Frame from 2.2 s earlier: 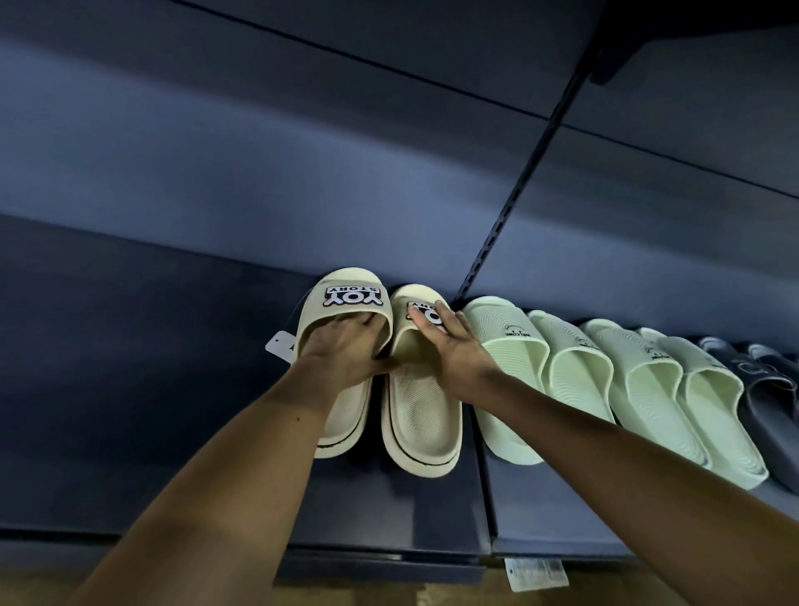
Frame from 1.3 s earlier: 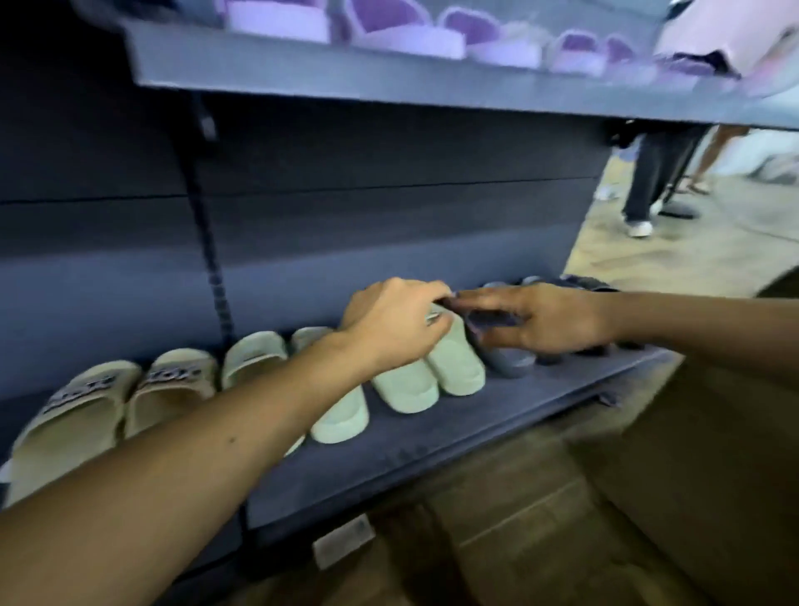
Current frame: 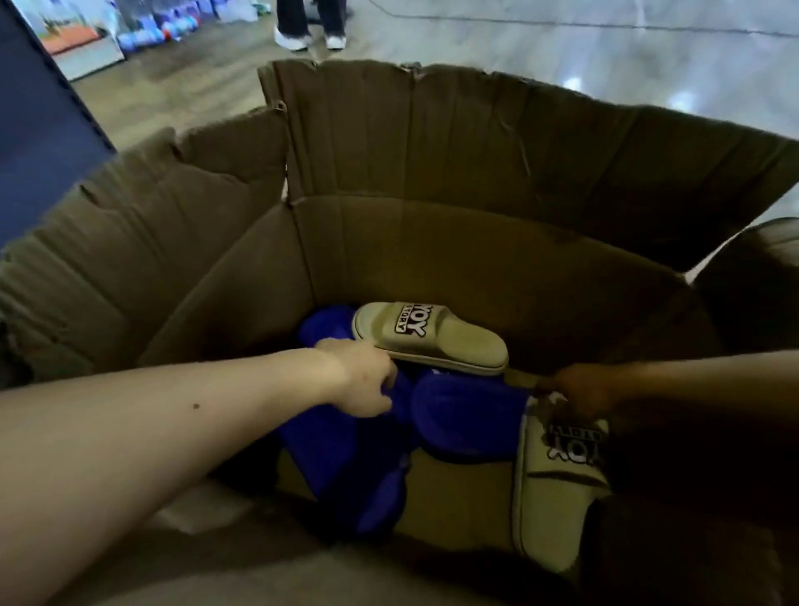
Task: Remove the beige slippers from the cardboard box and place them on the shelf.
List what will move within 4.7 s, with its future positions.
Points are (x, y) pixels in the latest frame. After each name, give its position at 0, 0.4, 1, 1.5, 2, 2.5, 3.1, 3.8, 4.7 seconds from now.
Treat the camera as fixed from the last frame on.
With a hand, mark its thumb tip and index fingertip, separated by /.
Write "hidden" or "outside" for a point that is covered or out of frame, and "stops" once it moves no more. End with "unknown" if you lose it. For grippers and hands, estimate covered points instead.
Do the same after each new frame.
beige slipper with logo: (562, 485) (549, 474) (533, 459) (387, 389) (334, 380) (337, 306) (85, 31) hidden hidden
beige slipper with logo: (431, 337) (431, 337) (431, 337) (431, 337) (411, 323) (437, 316) (394, 68) hidden hidden
left hand: (393, 399)/(393, 384) (426, 365)/(432, 358) (432, 347)/(439, 332) (402, 376)/(418, 291) (348, 366)/(328, 303) (337, 315)/(329, 242) outside unknown

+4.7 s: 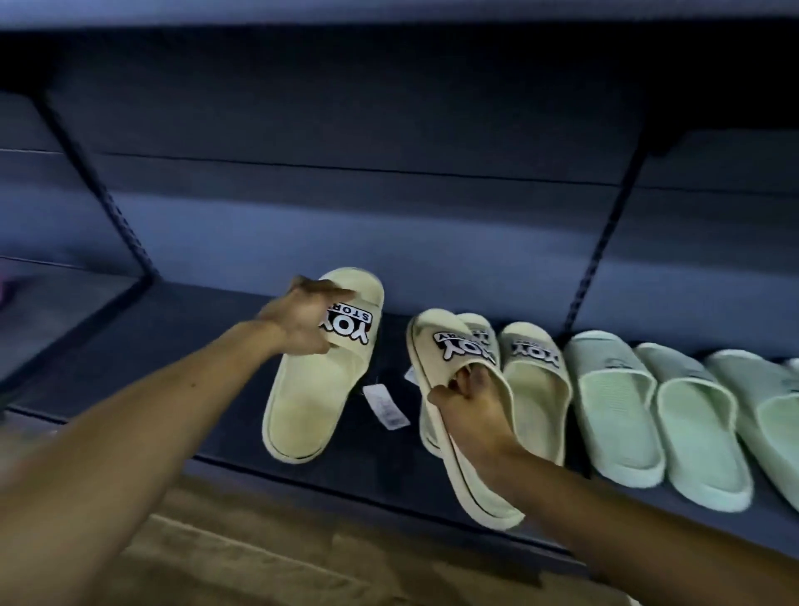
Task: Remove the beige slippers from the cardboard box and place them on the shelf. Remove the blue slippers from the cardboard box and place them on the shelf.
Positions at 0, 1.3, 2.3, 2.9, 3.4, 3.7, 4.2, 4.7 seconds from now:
beige slipper with logo: (464, 412) (350, 369) hidden hidden hidden hidden hidden hidden
left hand: (328, 340)/(354, 287) (362, 369)/(360, 367) unknown
right hand: (433, 390)/(447, 387) (374, 396)/(374, 361) unknown

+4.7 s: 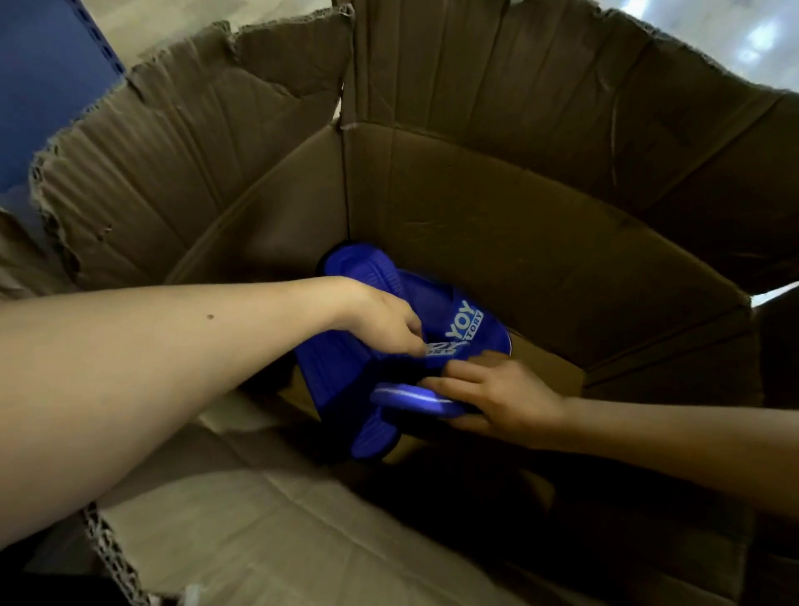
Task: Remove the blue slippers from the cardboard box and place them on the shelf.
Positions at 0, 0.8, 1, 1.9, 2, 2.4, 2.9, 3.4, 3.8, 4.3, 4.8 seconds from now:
blue slipper with logo: (431, 381) (331, 350) (345, 365) (357, 318) (355, 303) (429, 261) (490, 360) (429, 270) (372, 110) hidden hidden
blue slipper with logo: (456, 319) (447, 322) (447, 331) (447, 328) (444, 311) (447, 378) (546, 275) (597, 209) (603, 141) outside outside
left hand: (427, 347)/(421, 342) (365, 355)/(344, 309) (362, 367)/(371, 312) (382, 333)/(391, 267) (379, 334)/(390, 254) (403, 306)/(459, 260) (509, 324)/(444, 273) (447, 265)/(448, 157) (415, 58)/outside unknown
right hand: (440, 416)/(422, 385) (485, 354)/(453, 340) (483, 339)/(442, 320) (444, 327)/(445, 303) (443, 324)/(436, 280) (454, 335)/(452, 271) (507, 275)/(516, 286) (537, 173)/(557, 222) (552, 40)/(546, 42) unknown

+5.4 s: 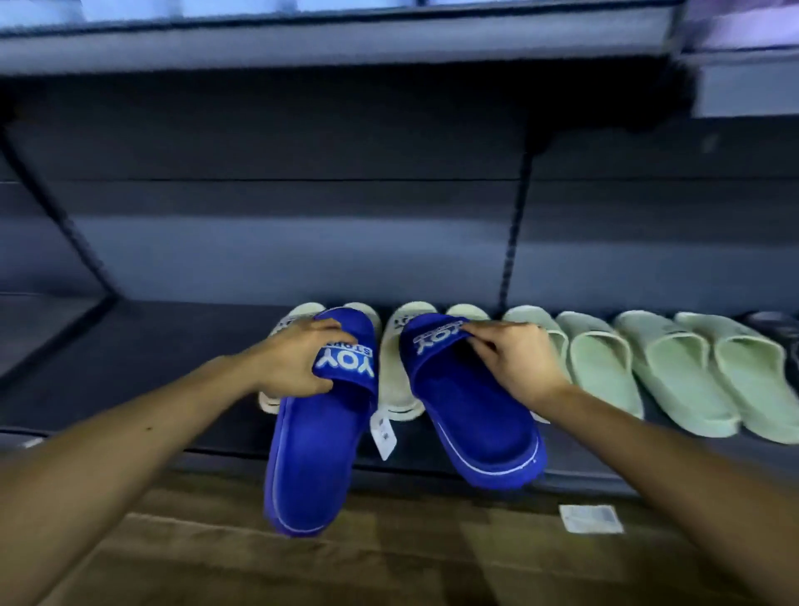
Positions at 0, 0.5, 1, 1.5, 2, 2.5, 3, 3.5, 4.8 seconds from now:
blue slipper with logo: (322, 419) (175, 386) (188, 373) (179, 351) (183, 351) (178, 350) (182, 349) (182, 349) hidden
blue slipper with logo: (472, 400) (195, 358) (181, 356) (194, 354) (196, 357) (207, 356) (202, 347) (276, 376) hidden
left hand: (332, 382)/(357, 334) (170, 331)/(172, 292) (175, 338)/(158, 335) (228, 354)/(203, 322) (202, 343)/(202, 321) (211, 339)/(199, 353) (229, 339)/(229, 320) (555, 348)/(553, 323) unknown
right hand: (469, 341)/(458, 331) (262, 313)/(262, 303) (248, 314)/(248, 308) (247, 351)/(242, 325) (265, 352)/(248, 333) (240, 375)/(237, 351) (270, 361)/(256, 330) (573, 366)/(547, 334) outside

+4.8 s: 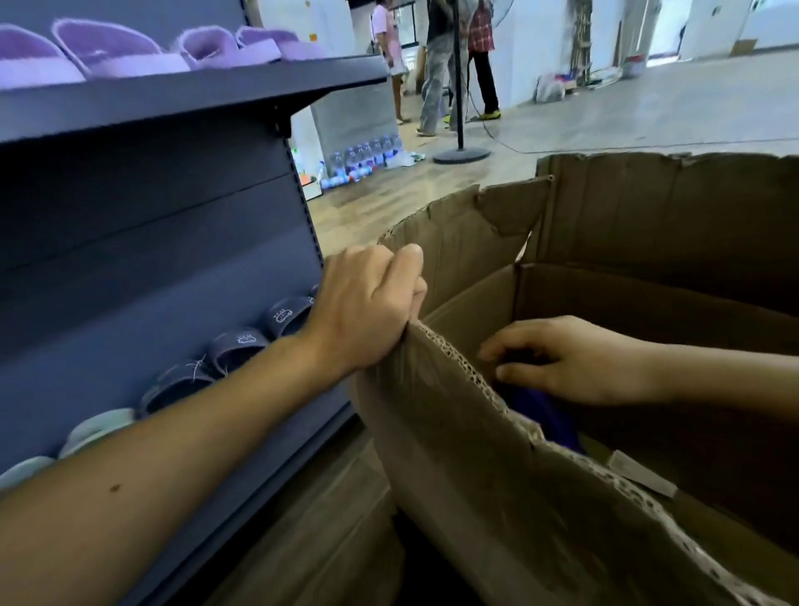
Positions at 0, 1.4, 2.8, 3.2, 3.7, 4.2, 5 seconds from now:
blue slipper with logo: hidden outside (397, 560) (425, 600) (611, 585) outside outside
blue slipper with logo: hidden (453, 509) (483, 558) (483, 558) (461, 501) (448, 484) (454, 488)
large cardboard box: (587, 381) (474, 513) stops
left hand: (412, 252)/(394, 323) (394, 516)/(393, 502) (384, 485)/(371, 473) (411, 519)/(381, 474) (461, 464)/(464, 433) (424, 575)/(448, 559) (428, 549)/(471, 536)
right hand: (491, 373)/(464, 360) (467, 530)/(456, 503) (429, 500)/(410, 488) (431, 506)/(442, 527) (534, 506)/(542, 499) (523, 567)/(519, 548) (534, 554)/(520, 501)

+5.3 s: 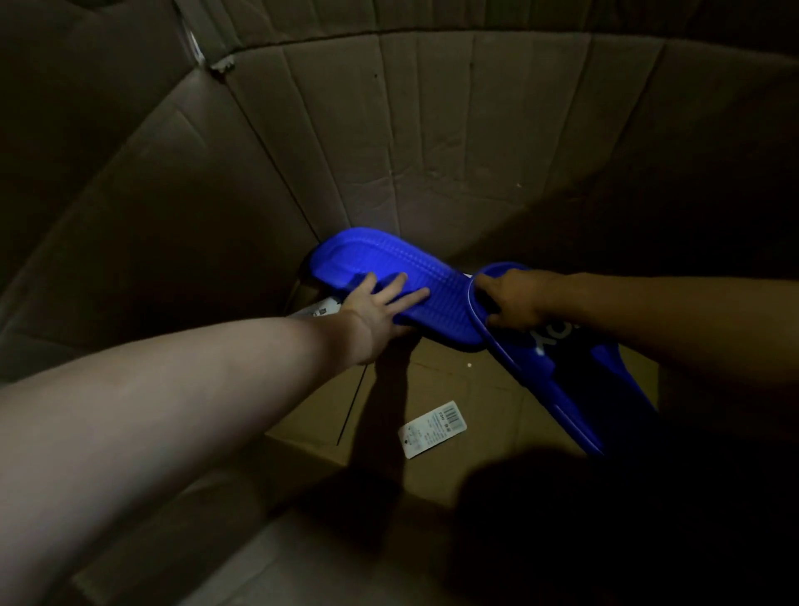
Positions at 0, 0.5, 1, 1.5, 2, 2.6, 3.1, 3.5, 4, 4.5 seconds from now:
blue slipper with logo: (564, 360) (568, 358) (554, 352) (556, 364) (556, 365) (527, 363) (480, 331) outside hidden hidden
blue slipper with logo: (399, 285) (397, 283) (394, 294) (418, 338) (417, 344) (398, 374) (310, 272) hidden hidden hidden
left hand: (377, 341)/(424, 321) (396, 322)/(421, 302) (395, 292)/(423, 291) (391, 336)/(420, 290) (388, 343)/(409, 275) (390, 356)/(380, 286) (343, 242)/(368, 154) unknown
right hand: (484, 319)/(469, 283) (488, 306)/(484, 275) (454, 304)/(472, 269) (467, 344)/(471, 326) (539, 374)/(456, 314) (509, 369)/(448, 306) (440, 287)/(400, 207) unknown

